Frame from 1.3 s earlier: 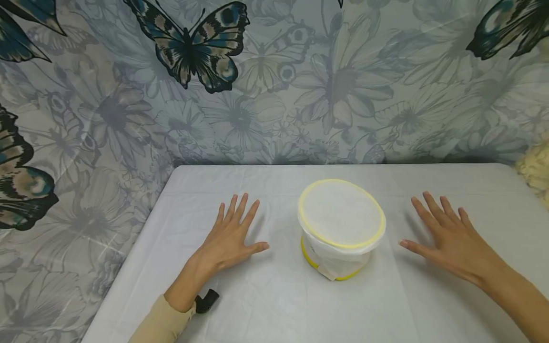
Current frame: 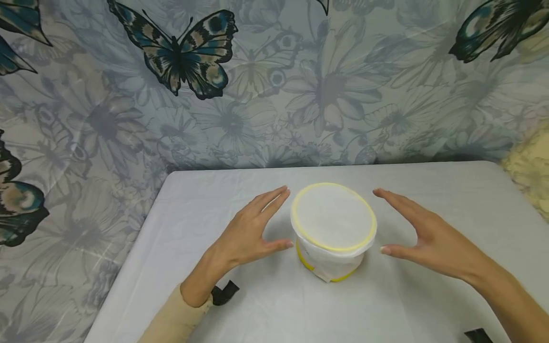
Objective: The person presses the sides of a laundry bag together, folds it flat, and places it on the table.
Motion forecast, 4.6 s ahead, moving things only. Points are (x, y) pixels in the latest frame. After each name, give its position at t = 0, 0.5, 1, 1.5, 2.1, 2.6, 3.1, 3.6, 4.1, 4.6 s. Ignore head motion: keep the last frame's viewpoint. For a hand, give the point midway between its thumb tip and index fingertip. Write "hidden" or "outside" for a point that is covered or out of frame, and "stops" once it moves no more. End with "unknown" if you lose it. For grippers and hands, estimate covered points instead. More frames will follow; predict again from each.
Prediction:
left hand: (299, 217) (309, 219) (310, 218) (309, 218) (312, 219) (313, 217) stops
right hand: (388, 221) (373, 225) (368, 223) (370, 221) (369, 223) (366, 227) stops

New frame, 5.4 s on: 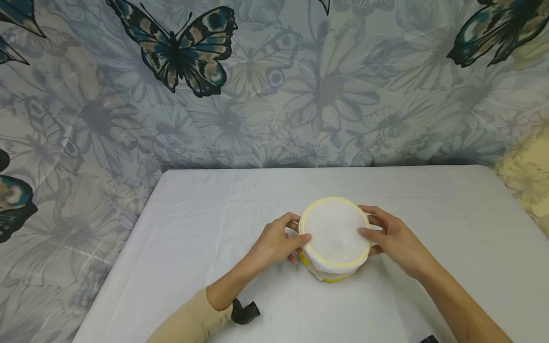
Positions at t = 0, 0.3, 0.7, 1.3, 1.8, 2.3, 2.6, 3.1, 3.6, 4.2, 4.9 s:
left hand: (317, 231) (317, 230) (318, 224) (320, 220) (323, 225) (325, 232) (326, 237) (325, 241) (325, 245) (330, 247) (332, 245)
right hand: (362, 221) (362, 221) (364, 222) (367, 222) (364, 229) (362, 241) (363, 242) (359, 242) (353, 245) (341, 248) (341, 250)

